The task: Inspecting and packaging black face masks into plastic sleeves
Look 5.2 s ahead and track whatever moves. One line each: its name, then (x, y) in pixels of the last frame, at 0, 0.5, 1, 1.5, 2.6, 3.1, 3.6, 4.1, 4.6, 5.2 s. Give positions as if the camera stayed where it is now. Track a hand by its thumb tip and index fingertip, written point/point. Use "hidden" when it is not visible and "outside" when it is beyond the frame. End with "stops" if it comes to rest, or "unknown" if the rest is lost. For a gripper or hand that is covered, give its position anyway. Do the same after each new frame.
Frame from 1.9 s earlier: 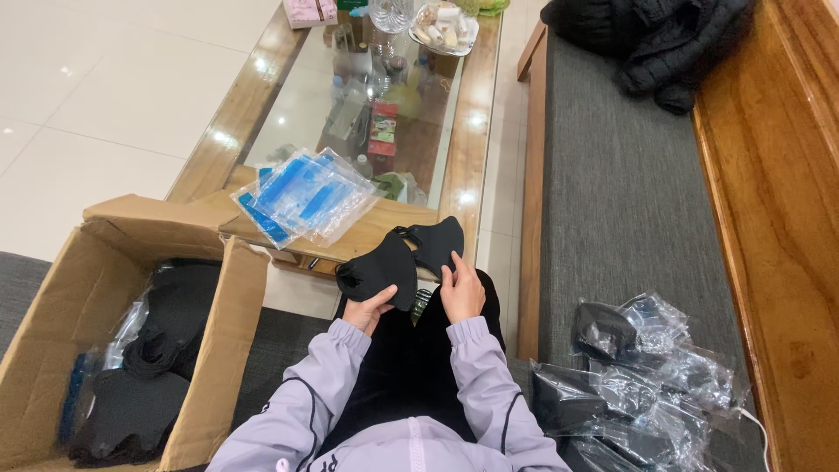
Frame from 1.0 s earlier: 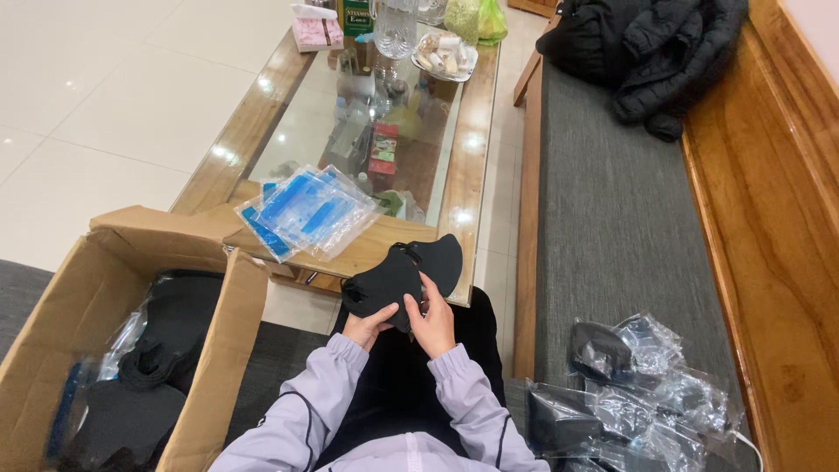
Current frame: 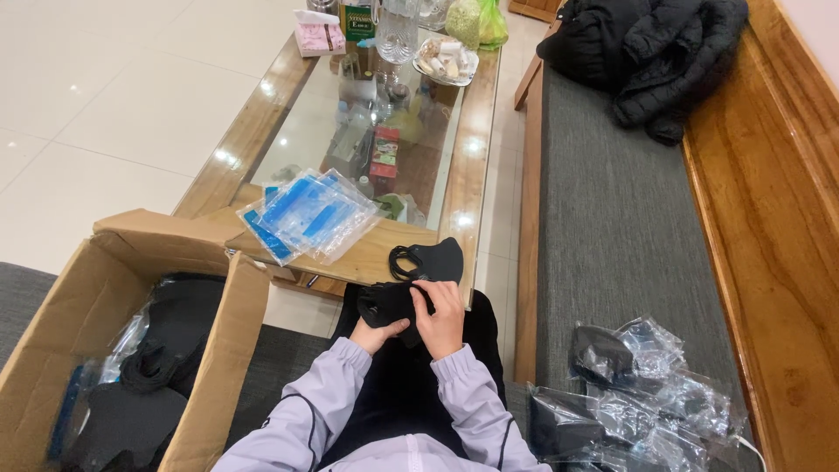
stack of black face masks: (389, 305) (373, 293) (370, 284) (381, 292) (392, 294) (411, 310) (402, 313) (376, 304) (343, 296) (366, 284)
black face mask: hidden (384, 288) (433, 261) (436, 260) (435, 257) (435, 257) (435, 257) (435, 257) hidden hidden
black face mask: hidden hidden hidden hidden hidden hidden (414, 299) (393, 291) (439, 251) (439, 243)
left hand: (413, 320)/(400, 304) (404, 310)/(384, 291) (383, 300)/(373, 286) (402, 310)/(387, 288) (406, 315)/(402, 304) (423, 333)/(415, 317) (422, 330)/(414, 310) (406, 324)/(380, 309) (365, 313)/(345, 298) (382, 301)/(369, 283)
right hand: (413, 288)/(412, 284) (405, 299)/(403, 293) (446, 279)/(446, 276) (450, 277)/(457, 271) (417, 295)/(429, 272) (430, 297)/(443, 266) (437, 290)/(441, 287) (421, 300)/(419, 294) (449, 279)/(450, 276) (441, 275)/(452, 259)

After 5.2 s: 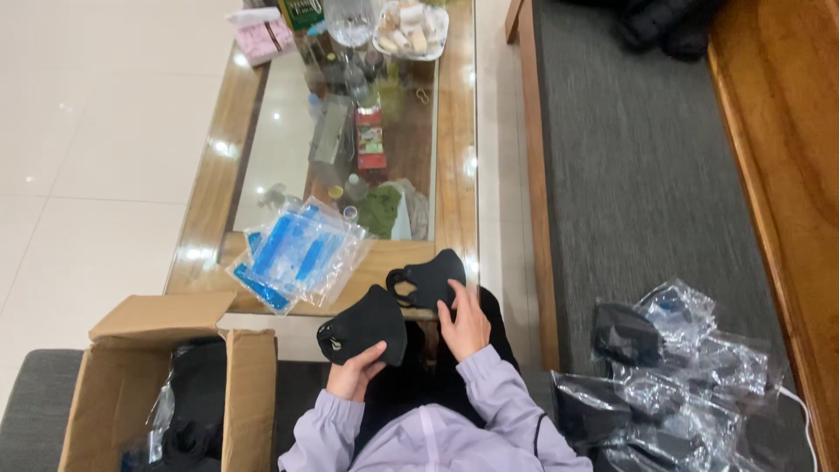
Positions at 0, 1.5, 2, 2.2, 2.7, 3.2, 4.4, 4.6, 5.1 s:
stack of black face masks: (364, 328) (400, 340) (381, 331) (372, 325) (368, 330) (335, 322) (372, 320) (382, 320) (390, 331)
black face mask: hidden hidden (389, 327) (379, 322) (375, 331) (420, 274) (432, 277) stops
left hand: (383, 345)/(369, 323) (414, 357)/(407, 338) (403, 343)/(395, 328) (397, 336)/(386, 321) (392, 344)/(386, 332) (362, 336)/(339, 321) (394, 333)/(377, 319) (401, 331)/(383, 318) (415, 349)/(397, 332)
right hand: (440, 302)/(450, 281) (418, 316)/(415, 297) (409, 328)/(414, 315) (404, 337)/(405, 330) (403, 337)/(399, 328) (439, 297)/(445, 294) (438, 297)/(446, 281) (411, 322)/(417, 290) (419, 316)/(425, 283)

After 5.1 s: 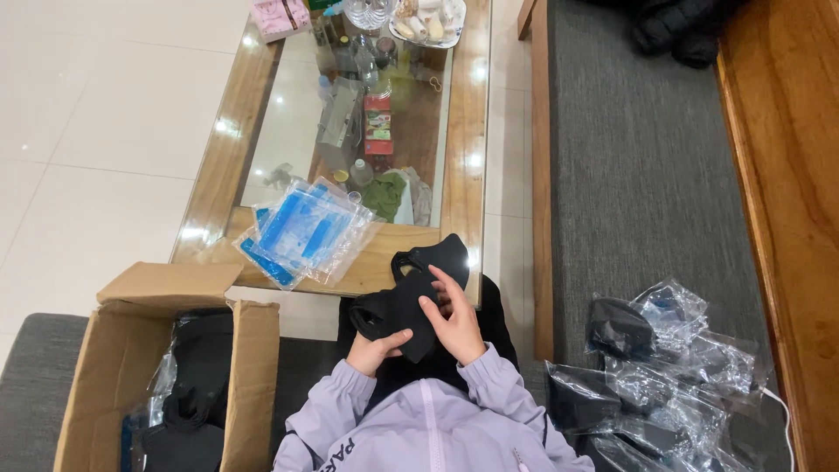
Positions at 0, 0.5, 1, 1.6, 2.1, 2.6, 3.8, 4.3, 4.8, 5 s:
stack of black face masks: (395, 313) (393, 317) (372, 302) (375, 307) (343, 301) (357, 302) (370, 301) (387, 305) (397, 319) (395, 322)
black face mask: hidden hidden (378, 296) (382, 298) (439, 259) stops
left hand: (418, 332)/(400, 316) (416, 334)/(399, 321) (405, 315)/(384, 303) (407, 324)/(389, 307) (371, 317)/(346, 304) (384, 318)/(361, 306) (397, 318)/(373, 304) (414, 321)/(393, 304) (419, 337)/(404, 328) (416, 336)/(404, 330)
right hand: (425, 300)/(433, 268) (423, 299)/(423, 292) (409, 311)/(409, 306) (411, 311)/(403, 306) (454, 282)/(456, 279) (456, 284)/(467, 275) (443, 287)/(453, 269) (415, 305)/(421, 275) (422, 297)/(424, 280) (422, 297)/(422, 292)

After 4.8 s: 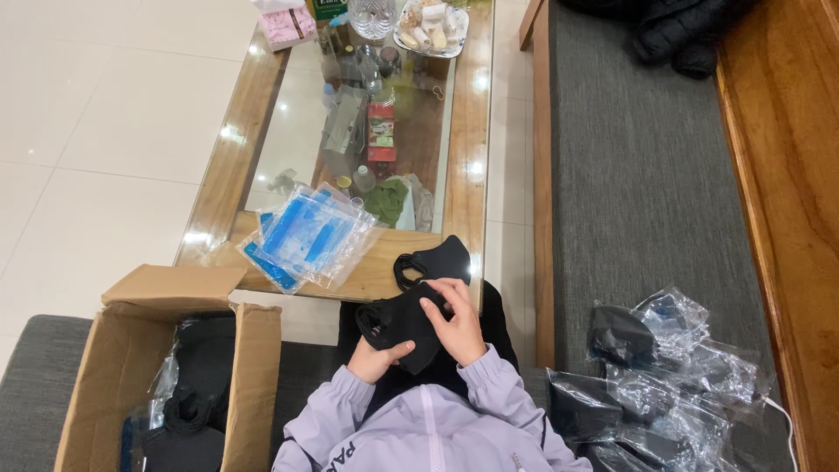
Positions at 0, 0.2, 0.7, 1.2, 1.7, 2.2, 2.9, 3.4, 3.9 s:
stack of black face masks: (399, 323) (396, 326) (373, 308) (349, 308) (361, 311) (368, 308) (384, 309) (398, 319) (400, 332)
black face mask: hidden hidden (379, 301) (427, 265) (440, 268) stops
left hand: (419, 341)/(405, 332) (417, 341)/(405, 335) (400, 319)/(386, 313) (371, 317)/(352, 308) (384, 319)/(362, 310) (391, 320)/(370, 309) (397, 321)/(387, 304) (410, 341)/(404, 330) (413, 349)/(409, 331)
right hand: (423, 301)/(425, 284) (423, 301)/(423, 296) (411, 314)/(410, 307) (443, 289)/(446, 284) (459, 290)/(468, 275) (456, 291)/(463, 270) (411, 312)/(419, 283) (421, 305)/(428, 272) (427, 303)/(422, 297)

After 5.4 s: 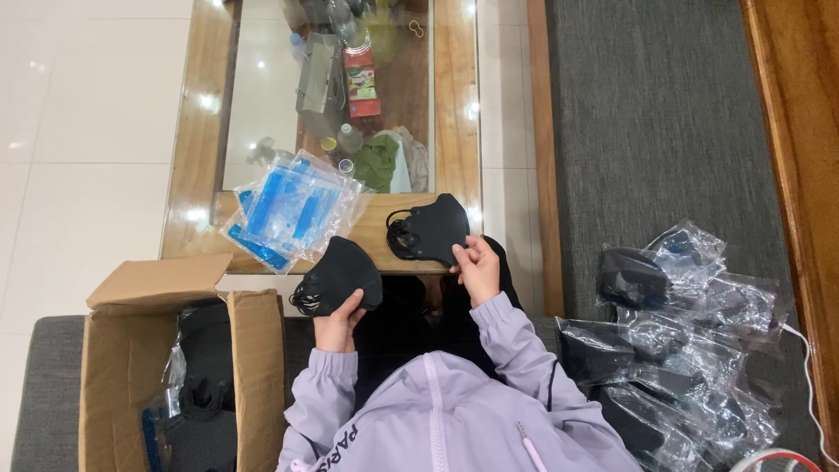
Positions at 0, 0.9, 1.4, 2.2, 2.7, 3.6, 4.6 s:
stack of black face masks: (338, 279) (359, 280) (376, 283) (393, 288) (396, 300) (370, 281) (355, 278)
black face mask: hidden hidden hidden hidden (402, 293) (375, 278) (431, 230)
left hand: (367, 288)/(347, 282) (386, 294)/(366, 284) (394, 301)/(382, 284) (409, 306)/(400, 290) (413, 312)/(407, 296) (401, 295)/(384, 285) (383, 292)/(361, 282)
right hand: (456, 247)/(460, 240) (445, 251)/(454, 238) (439, 251)/(439, 242) (410, 273)/(412, 243) (419, 267)/(419, 266) (405, 283)/(403, 274) (453, 249)/(466, 224)

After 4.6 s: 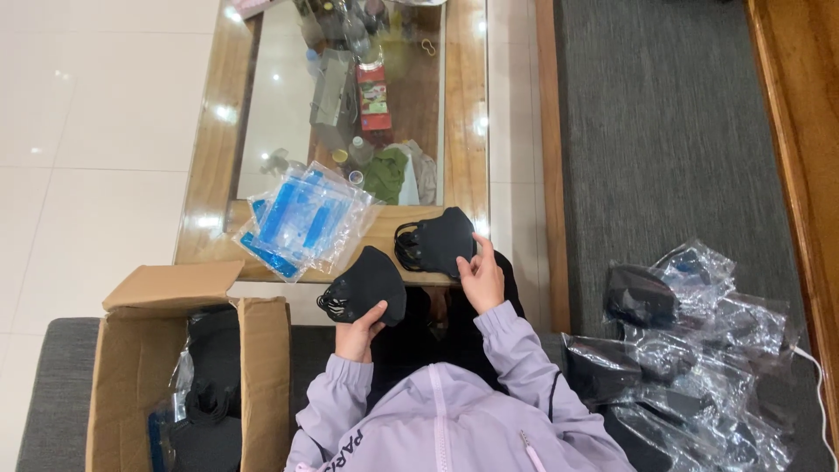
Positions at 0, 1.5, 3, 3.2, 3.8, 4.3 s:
stack of black face masks: (364, 287) (388, 292) (377, 297) (366, 296) (370, 293) (370, 301)
black face mask: hidden hidden (389, 289) (420, 257) (440, 241) (439, 242)
left hand: (391, 301)/(370, 291) (414, 309)/(395, 295) (403, 305)/(389, 299) (389, 299)/(371, 290) (394, 299)/(375, 288) (394, 311)/(375, 296)
right hand: (461, 261)/(475, 236) (421, 287)/(423, 259) (416, 292)/(413, 283) (439, 269)/(445, 262) (460, 259)/(470, 238) (457, 258)/(465, 234)

